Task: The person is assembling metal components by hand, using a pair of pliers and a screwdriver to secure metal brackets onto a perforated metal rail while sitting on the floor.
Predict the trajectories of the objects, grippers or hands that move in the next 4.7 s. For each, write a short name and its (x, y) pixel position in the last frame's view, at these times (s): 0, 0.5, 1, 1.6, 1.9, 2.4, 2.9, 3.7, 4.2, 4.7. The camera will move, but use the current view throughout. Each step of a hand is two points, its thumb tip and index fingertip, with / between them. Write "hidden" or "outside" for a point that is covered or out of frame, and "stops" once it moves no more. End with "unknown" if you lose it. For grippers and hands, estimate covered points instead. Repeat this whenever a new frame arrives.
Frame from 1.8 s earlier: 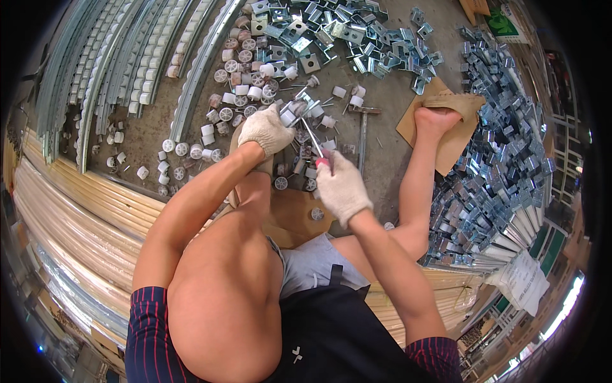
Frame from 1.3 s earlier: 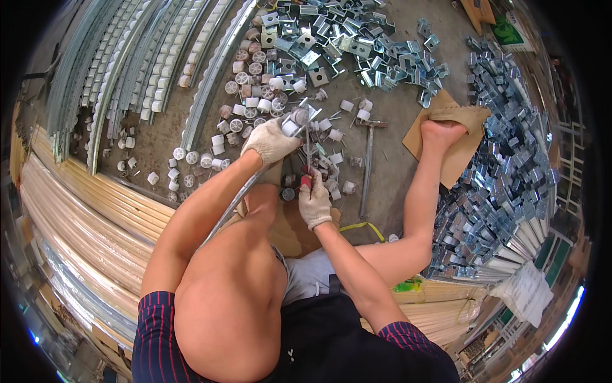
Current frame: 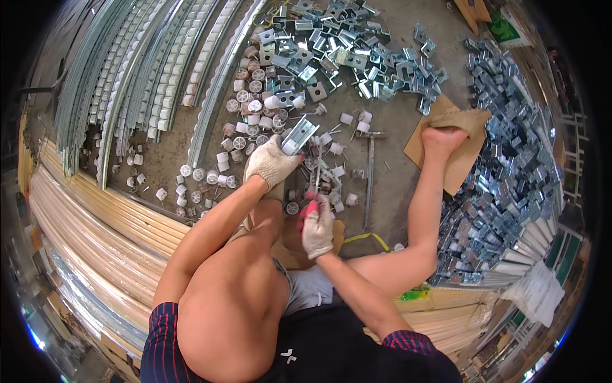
yellow-handled screwdriver: (316, 190) (358, 172) (391, 175) (389, 166) (384, 169) stops
metal rail with white rollers: (249, 206) (245, 217) (248, 205) (248, 205) (245, 210) (227, 222) (228, 222) (223, 228) (233, 214) (233, 214)
white plastic roller: (196, 196) (196, 196) (196, 196) (196, 196) (196, 196) (196, 196) (196, 196) (196, 196) (196, 196) (175, 211)
left hand: (302, 156)/(283, 144) (292, 140)/(281, 141) (293, 142)/(279, 142) (296, 147)/(286, 135) (297, 145)/(285, 135) (299, 146)/(288, 135) (303, 142)/(290, 142) (193, 148)/(195, 143) (211, 223)/(198, 210) (198, 204)/(202, 194)
right hand: (311, 203)/(308, 194) (352, 190)/(349, 178) (379, 186)/(386, 181) (378, 178)/(391, 170) (339, 168)/(355, 145) (305, 155)/(306, 140) (302, 152)/(304, 140) (309, 155)/(305, 137) (370, 179)/(374, 165) (370, 200)/(371, 189)

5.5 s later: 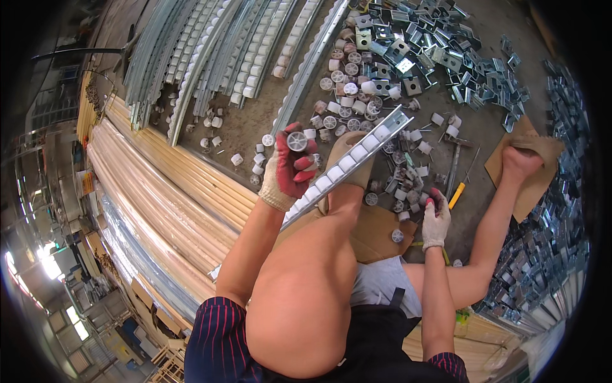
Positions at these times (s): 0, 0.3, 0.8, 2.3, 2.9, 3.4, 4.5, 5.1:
yellow-handled screwdriver: (464, 181) (464, 181) (464, 181) (464, 181) (464, 181) (464, 181) (464, 185) (497, 53)
metal rail with white rollers: (320, 186) (320, 186) (320, 186) (320, 186) (320, 186) (320, 186) (343, 178) (329, 177)
white plastic roller: (297, 142) (296, 144) (382, 157) (445, 190) (442, 190) (440, 189) hidden hidden
left hand: (275, 132)/(298, 130) (279, 134)/(305, 138) (377, 134)/(390, 150) (430, 204)/(451, 175) (430, 200)/(457, 178) (431, 201)/(450, 178) (400, 171)/(405, 149) (363, 143)/(366, 128)
right hand: (428, 201)/(432, 190) (425, 201)/(429, 190) (440, 189)/(441, 176) (466, 192)/(452, 178) (445, 184)/(439, 170) (456, 179)/(436, 169) (436, 203)/(448, 199) (508, 77)/(506, 70)

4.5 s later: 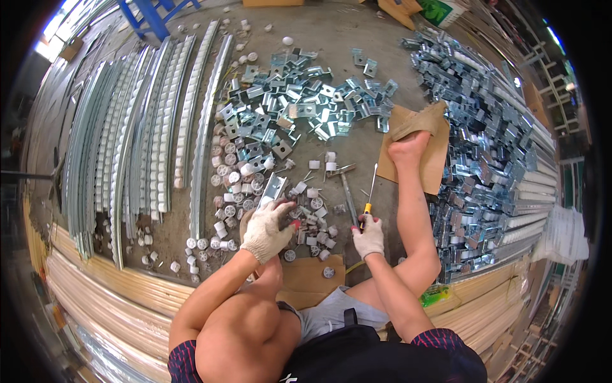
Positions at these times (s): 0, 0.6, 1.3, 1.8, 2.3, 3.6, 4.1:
yellow-handled screwdriver: (369, 201) (347, 77) (302, 40) (284, 52) (295, 67) (367, 209) (367, 209)
metal rail with white rollers: (253, 251) (245, 253) (244, 252) (243, 250) (243, 251) (238, 272) (238, 272)
white plastic roller: (288, 41) (288, 41) (288, 41) (252, 60) (240, 85) (256, 101) (279, 192)
left hand: (296, 225)/(293, 206) (260, 216)/(258, 204) (266, 247)/(263, 220) (267, 240)/(265, 215) (269, 238)/(266, 216) (245, 115)/(248, 101) (281, 207)/(275, 184)
right hand: (355, 228)/(363, 219) (364, 91)/(362, 85) (319, 37)/(315, 35) (300, 47)/(297, 43) (315, 59)/(308, 59) (373, 202)/(375, 194) (307, 209)/(306, 196)

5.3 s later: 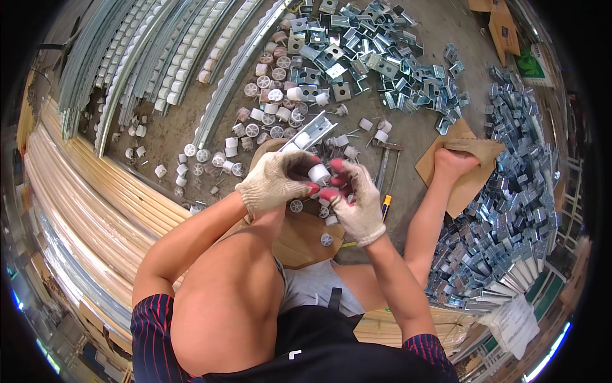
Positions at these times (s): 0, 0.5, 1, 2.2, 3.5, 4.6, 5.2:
yellow-handled screwdriver: (389, 192) (389, 192) (389, 192) (389, 192) (397, 190) (358, 185) (351, 181)
metal rail with white rollers: (239, 209) (248, 202) (238, 207) (236, 208) (249, 213) (253, 213) (259, 206)
white plastic roller: (319, 174) (327, 141) (327, 131) (322, 128) (320, 151) (322, 151) hidden
left hand: (310, 190)/(317, 164) (315, 155)/(310, 120) (302, 142)/(296, 131) (322, 135)/(312, 120) (319, 164)/(315, 144) (322, 167)/(314, 148) (330, 147)/(313, 151)
right hand: (326, 191)/(334, 166) (337, 146)/(324, 128) (335, 130)/(319, 120) (332, 130)/(319, 118) (398, 198)/(405, 193) (370, 196)/(367, 187) (364, 195)/(365, 189)

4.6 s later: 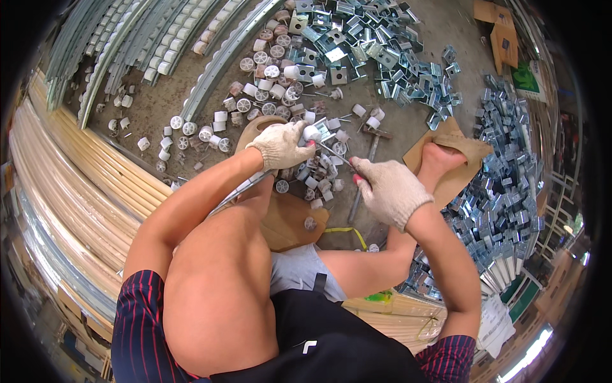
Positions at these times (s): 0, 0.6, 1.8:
yellow-handled screwdriver: (351, 167) (344, 162) (358, 154)
metal rail with white rollers: (239, 191) (247, 184) (251, 187)
left hand: (312, 148)/(305, 129) (323, 129)/(303, 132) (332, 123)/(308, 134)
right hand: (362, 180)/(359, 171) (356, 177)/(357, 172) (369, 157)/(372, 157)

